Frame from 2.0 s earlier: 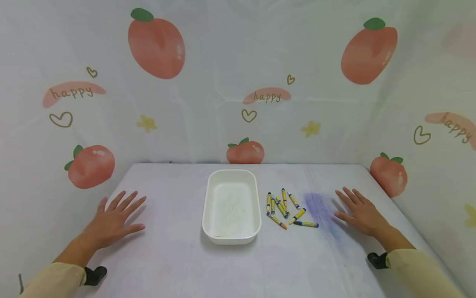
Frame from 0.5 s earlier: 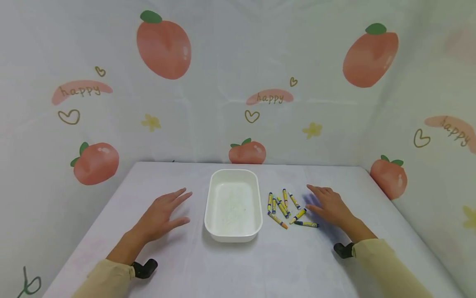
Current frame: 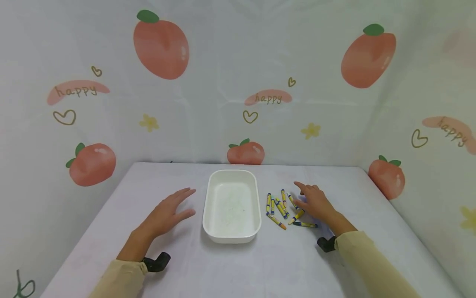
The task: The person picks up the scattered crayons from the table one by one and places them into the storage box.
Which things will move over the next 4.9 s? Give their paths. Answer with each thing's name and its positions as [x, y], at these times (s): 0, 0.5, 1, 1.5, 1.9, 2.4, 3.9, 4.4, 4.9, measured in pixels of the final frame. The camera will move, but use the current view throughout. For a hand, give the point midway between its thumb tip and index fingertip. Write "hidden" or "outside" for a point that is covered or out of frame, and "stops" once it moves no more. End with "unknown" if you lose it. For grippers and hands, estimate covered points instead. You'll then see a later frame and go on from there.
white crayon with yellow wrapper: [292, 199] [292, 199] [289, 196] [284, 194] [282, 190] [275, 184] [244, 180] [233, 186] [232, 188]
left hand: [192, 202] [198, 196] [201, 197] [205, 203] [205, 203] [204, 204] [208, 205] stops
right hand: [293, 194] [285, 195] [285, 196] [282, 192] [277, 186] [269, 181] [240, 181] [231, 187] [231, 189]

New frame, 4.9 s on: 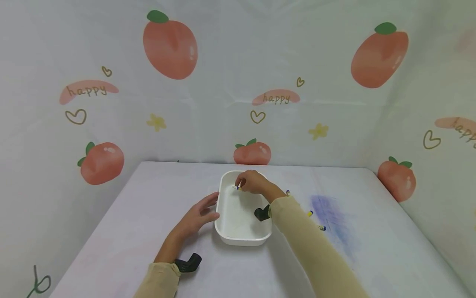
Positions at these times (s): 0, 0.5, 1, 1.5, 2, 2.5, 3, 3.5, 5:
white crayon with yellow wrapper: [239, 188] [242, 209] stops
orange crayon with yellow wrapper: [286, 223] [286, 223] [286, 223] [286, 223] [286, 223] [286, 223] [282, 220] [281, 217] [270, 188]
right hand: [238, 189] [240, 183] [249, 183] [264, 190] [271, 201] [274, 212] [275, 218] [276, 219] [263, 186]

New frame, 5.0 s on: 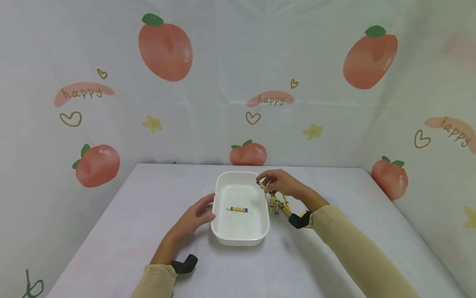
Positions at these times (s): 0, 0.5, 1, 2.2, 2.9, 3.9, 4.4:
orange crayon with yellow wrapper: [265, 188] [251, 187] [244, 192] [237, 202] stops
right hand: [258, 186] [244, 185] [236, 192] [233, 191] [251, 182] [271, 188] [279, 191]

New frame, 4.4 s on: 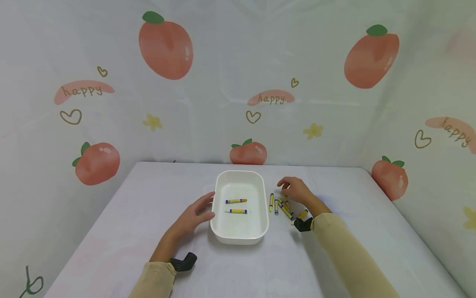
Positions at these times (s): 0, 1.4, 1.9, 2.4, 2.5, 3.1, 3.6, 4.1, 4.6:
pink crayon with yellow wrapper: [286, 197] [285, 195] [284, 190] [283, 181] [282, 180] [270, 175] [258, 174] [247, 180] [240, 188]
right hand: [278, 190] [282, 193] [282, 187] [279, 179] [278, 177] [265, 170] [252, 171] [241, 178] [233, 188]

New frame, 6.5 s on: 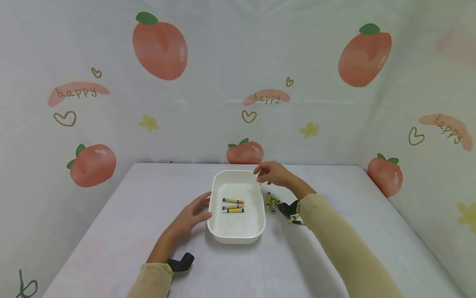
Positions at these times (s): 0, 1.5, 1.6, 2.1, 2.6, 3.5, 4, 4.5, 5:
yellow-green crayon with yellow wrapper: [269, 202] [269, 202] [269, 202] [268, 201] [267, 201] [266, 200] [266, 201] [268, 194] [264, 186]
right hand: [254, 178] [266, 195] [266, 196] [266, 198] [265, 196] [263, 195] [262, 197] [264, 189] [258, 181]

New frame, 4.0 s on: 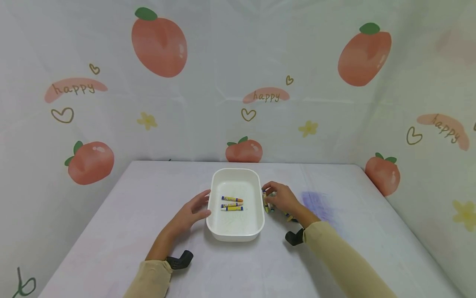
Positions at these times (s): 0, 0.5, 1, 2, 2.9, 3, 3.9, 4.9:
yellow-green crayon with yellow wrapper: [266, 199] [267, 192] [263, 184] [242, 182] [236, 196] stops
right hand: [261, 195] [263, 187] [257, 179] [234, 180] [230, 187] [230, 186] [254, 183] [270, 196]

